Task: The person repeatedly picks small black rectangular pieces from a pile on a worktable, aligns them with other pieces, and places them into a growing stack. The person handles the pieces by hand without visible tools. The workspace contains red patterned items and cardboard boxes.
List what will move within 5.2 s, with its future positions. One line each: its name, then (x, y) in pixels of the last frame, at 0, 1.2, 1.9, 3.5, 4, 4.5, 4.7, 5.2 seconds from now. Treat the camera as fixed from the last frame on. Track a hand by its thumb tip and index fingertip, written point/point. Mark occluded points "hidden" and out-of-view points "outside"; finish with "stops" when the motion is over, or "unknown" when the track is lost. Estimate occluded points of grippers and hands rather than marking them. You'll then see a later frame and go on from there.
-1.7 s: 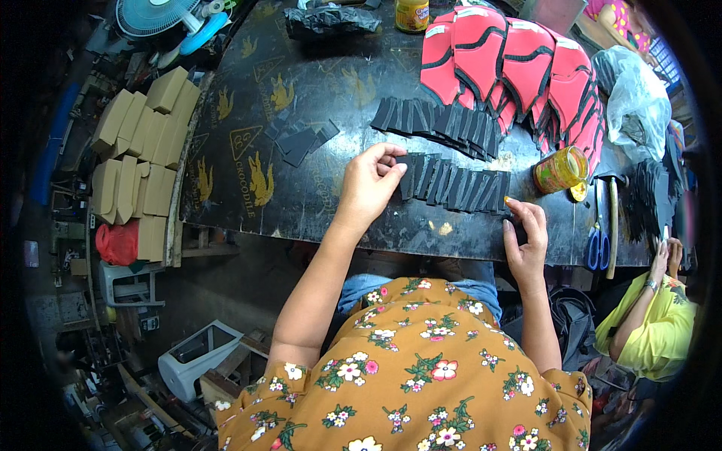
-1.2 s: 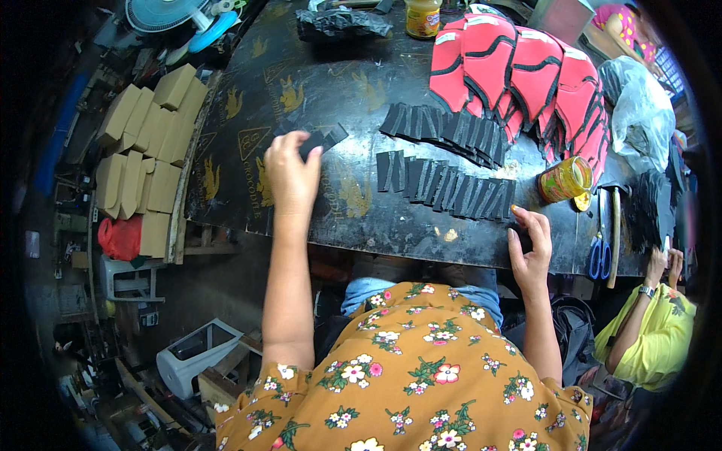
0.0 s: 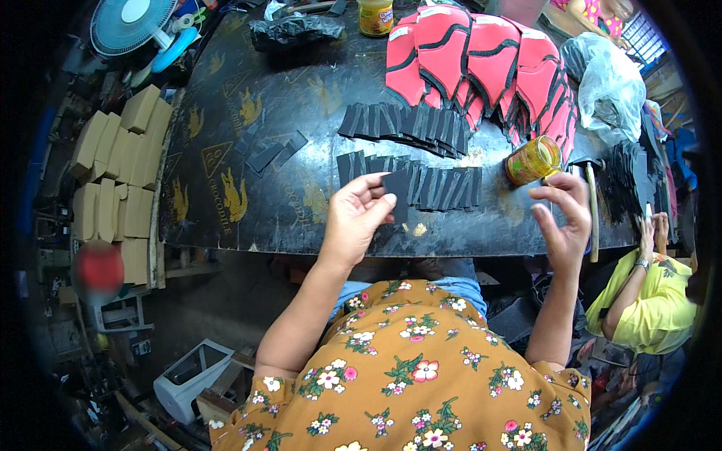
small black rectangular piece: (397, 195) (352, 175) (342, 172) (342, 172) (342, 172) (342, 172) hidden hidden
small black rectangular piece: (265, 157) (265, 157) (265, 154) (409, 210) (393, 190) (401, 196) (349, 167) (358, 171)
left hand: (392, 197)/(390, 174) (349, 172)/(344, 153) (264, 162)/(256, 149) (406, 206)/(407, 178) (394, 191)/(392, 164) (400, 194)/(400, 168) (344, 163)/(342, 144) (359, 168)/(357, 151)
right hand: (531, 209)/(535, 191) (484, 221)/(480, 199) (480, 222)/(478, 198) (442, 205)/(418, 180) (448, 238)/(423, 224) (446, 237)/(426, 227) (467, 236)/(451, 219) (476, 223)/(477, 198)

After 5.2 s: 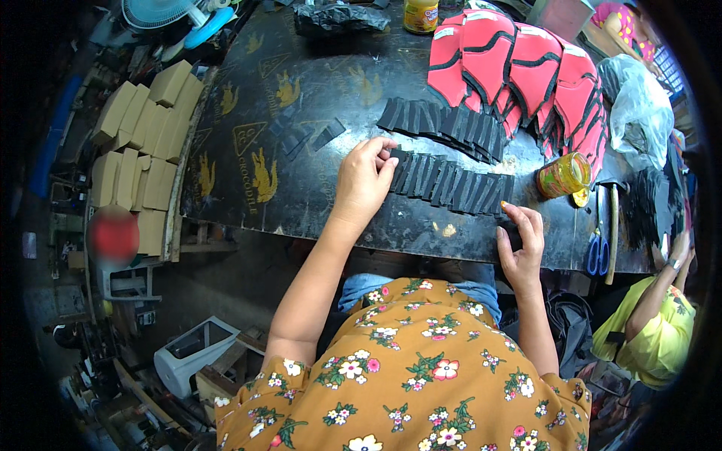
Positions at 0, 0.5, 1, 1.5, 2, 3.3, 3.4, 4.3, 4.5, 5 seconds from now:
small black rectangular piece: (396, 165) (381, 162) (381, 162) (381, 162) (381, 162) hidden hidden hidden hidden hidden
small black rectangular piece: (328, 133) (329, 130) (327, 124) (408, 174) (448, 198) (373, 163) (381, 166) (365, 159) (372, 164) (373, 165)
left hand: (394, 162)/(394, 145) (317, 138)/(313, 125) (314, 130)/(312, 121) (402, 180)/(401, 158) (438, 199)/(444, 179) (372, 160)/(366, 147) (378, 164)/(374, 152) (359, 151)/(356, 144) (370, 159)/(365, 150) (295, 144)/(290, 132)
right hand: (502, 231)/(506, 206) (518, 224)/(524, 201) (555, 190)/(574, 169) (577, 210)/(587, 196) (477, 205)/(459, 171) (497, 233)/(489, 211) (482, 233)/(469, 213) (485, 230)/(478, 204) (493, 229)/(489, 202) (557, 207)/(564, 181)

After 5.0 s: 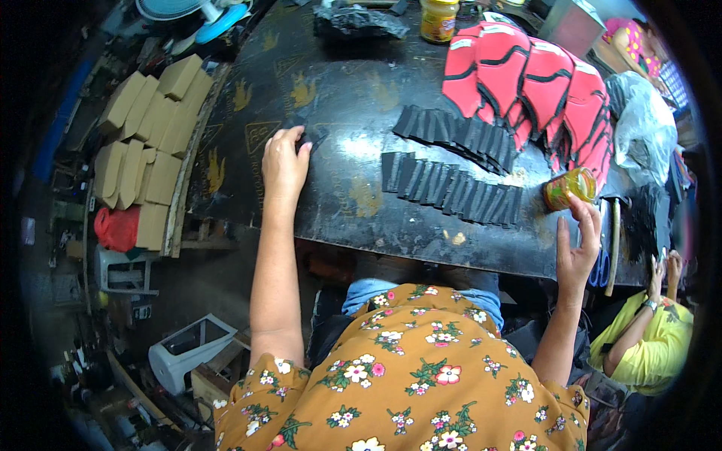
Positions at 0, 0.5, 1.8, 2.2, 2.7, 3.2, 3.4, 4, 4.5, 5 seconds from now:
small black rectangular piece: (312, 139) (322, 131) (463, 211) (463, 210) (462, 209) (341, 141) (383, 170) (388, 171) stops
small black rectangular piece: hidden (318, 142) (318, 142) (318, 142) (318, 142) (318, 142) (318, 142) (318, 142) (322, 139) (324, 159)
left hand: (307, 145)/(302, 133) (308, 138)/(308, 132) (456, 210)/(464, 192) (455, 209)/(462, 191) (454, 208)/(461, 191) (336, 142)/(327, 128) (378, 171)/(372, 155) (371, 155)/(366, 141) (316, 146)/(315, 125) (321, 146)/(323, 138)
right hand: (562, 219)/(570, 195) (565, 203)/(584, 184) (489, 242)/(469, 221) (495, 230)/(474, 211) (496, 217)/(479, 193) (508, 239)/(502, 214) (522, 237)/(523, 215) (517, 237)/(522, 212) (550, 229)/(558, 205) (563, 199)/(578, 180)

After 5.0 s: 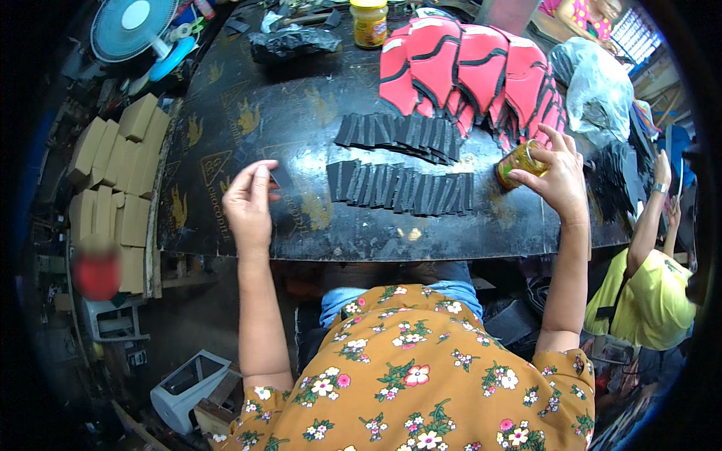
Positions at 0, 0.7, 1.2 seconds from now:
small black rectangular piece: (273, 180) (412, 201) (409, 201)
left hand: (268, 169)/(270, 161) (407, 205)/(408, 185) (404, 202)/(408, 184)
right hand: (517, 176)/(531, 154) (460, 215)/(440, 188) (446, 219)/(420, 197)

